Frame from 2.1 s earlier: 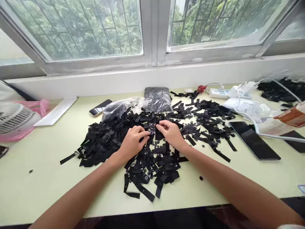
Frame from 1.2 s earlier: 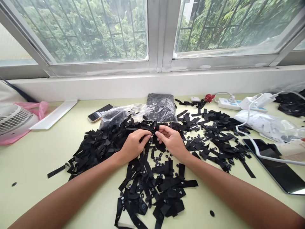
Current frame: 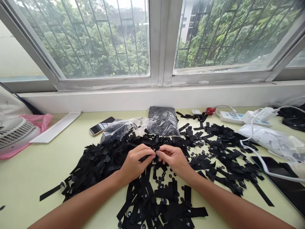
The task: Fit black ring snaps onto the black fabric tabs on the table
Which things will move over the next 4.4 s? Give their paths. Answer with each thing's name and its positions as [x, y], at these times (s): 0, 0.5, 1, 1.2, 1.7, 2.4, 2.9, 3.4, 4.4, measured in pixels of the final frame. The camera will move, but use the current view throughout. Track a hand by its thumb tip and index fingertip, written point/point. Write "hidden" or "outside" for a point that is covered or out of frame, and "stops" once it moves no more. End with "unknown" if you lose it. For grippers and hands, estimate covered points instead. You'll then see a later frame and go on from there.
black fabric tab: [155, 155] [157, 150] [155, 150] [156, 151] [158, 157] [154, 155] [154, 153] [152, 147] [160, 143]
left hand: [153, 157]/[155, 156] [153, 156]/[155, 157] [152, 153]/[153, 153] [152, 153]/[153, 148] [152, 161]/[157, 157] [151, 158]/[154, 154] [151, 157]/[153, 155] [141, 148]/[145, 149] [148, 150]/[153, 147]
right hand: [157, 151]/[156, 155] [156, 152]/[155, 152] [156, 153]/[155, 155] [157, 152]/[154, 151] [162, 147]/[156, 154] [156, 157]/[152, 153] [156, 155]/[155, 154] [160, 148]/[161, 150] [168, 140]/[167, 141]

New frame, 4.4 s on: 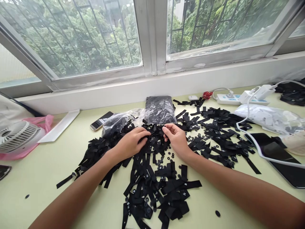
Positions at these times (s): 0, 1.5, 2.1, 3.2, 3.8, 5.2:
black fabric tab: [156, 131] [151, 134] [149, 134] [149, 134] [150, 134] [153, 138]
left hand: [146, 138]/[151, 135] [142, 136]/[144, 135] [140, 137]/[142, 137] [139, 138]/[141, 141] [144, 138]/[145, 137] [153, 139]/[153, 141]
right hand: [163, 127]/[163, 128] [159, 133]/[161, 134] [158, 134]/[160, 135] [158, 135]/[159, 135] [157, 135]/[158, 135] [155, 139]/[153, 139]

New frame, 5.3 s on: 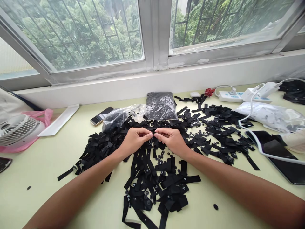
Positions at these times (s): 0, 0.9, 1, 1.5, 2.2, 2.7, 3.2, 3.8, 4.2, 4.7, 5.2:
black fabric tab: [153, 133] [152, 139] [152, 139] [153, 129] [162, 139] [162, 139] [162, 139] [163, 137] [162, 139] [163, 141] [165, 138]
left hand: [154, 135]/[153, 136] [152, 139]/[149, 141] [151, 140]/[149, 142] [142, 133]/[138, 137] [154, 143]/[155, 143] [158, 143]/[158, 143] [160, 141]/[160, 137] [160, 139]/[159, 138] [160, 140]/[160, 137] [162, 144]/[163, 141] [161, 146]/[164, 142]
right hand: [155, 135]/[154, 134] [154, 140]/[151, 141] [154, 140]/[151, 141] [164, 126]/[160, 125] [172, 138]/[170, 141] [168, 144]/[170, 144] [165, 144]/[164, 141] [169, 142]/[166, 144] [166, 143]/[164, 143] [166, 143]/[165, 142] [164, 146]/[162, 138]

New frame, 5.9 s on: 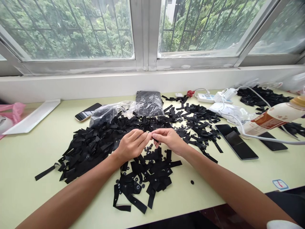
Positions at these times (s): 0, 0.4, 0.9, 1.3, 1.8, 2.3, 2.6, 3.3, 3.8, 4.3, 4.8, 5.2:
black fabric tab: [153, 137] [153, 138] [152, 134] [157, 130] [156, 130] [154, 131] [153, 132] [154, 130] [152, 135] [151, 136] [147, 133] hidden
left hand: [146, 141]/[153, 136] [146, 141]/[153, 137] [149, 139]/[150, 137] [149, 138]/[149, 138] [150, 144]/[154, 143] [152, 138]/[153, 139] [152, 136]/[151, 135] [153, 146]/[153, 148] [153, 136]/[151, 136] [152, 138]/[151, 139] [148, 131]/[148, 133] [136, 129]/[139, 124]
right hand: [153, 136]/[149, 136] [153, 138]/[150, 137] [154, 134]/[156, 137] [158, 127]/[159, 128] [156, 130]/[155, 126] [155, 131]/[154, 128] [154, 134]/[153, 132] [155, 131]/[154, 129] [152, 135]/[151, 135] [151, 138]/[150, 139] [153, 133]/[149, 133] [154, 134]/[157, 130]

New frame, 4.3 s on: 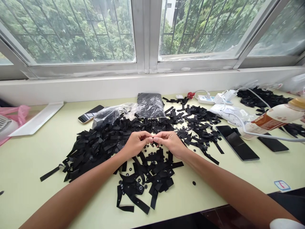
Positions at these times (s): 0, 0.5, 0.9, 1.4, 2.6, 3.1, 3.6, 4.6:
black fabric tab: hidden hidden hidden [153, 133] [151, 136] [153, 133] [153, 141] [152, 138]
left hand: [154, 139]/[153, 140] [150, 132]/[150, 134] [138, 131]/[141, 125] [151, 138]/[153, 129] [156, 143]/[152, 142] [152, 137]/[147, 144] [153, 143]/[149, 150] [151, 139]/[147, 145]
right hand: [154, 139]/[152, 140] [156, 134]/[151, 134] [156, 135]/[159, 131] [157, 134]/[154, 135] [160, 131]/[156, 133] [160, 131]/[160, 132] [154, 140]/[156, 142] [154, 139]/[151, 139]

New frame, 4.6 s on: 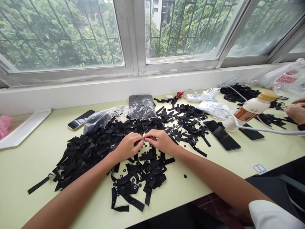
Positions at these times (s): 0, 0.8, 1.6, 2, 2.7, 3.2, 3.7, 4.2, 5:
black fabric tab: [144, 138] [146, 135] [149, 132] [148, 135] [145, 135] stops
left hand: [143, 140]/[140, 146] [138, 136]/[140, 135] [147, 143]/[146, 143] [146, 140]/[147, 139] [143, 139]/[148, 132] [144, 141]/[144, 139] [142, 139]/[144, 137] [140, 140]/[145, 136] [143, 138]/[145, 138]
right hand: [146, 140]/[143, 139] [151, 136]/[150, 136] [150, 130]/[150, 133] [148, 134]/[148, 135] [146, 138]/[145, 136] [146, 138]/[147, 138] stops

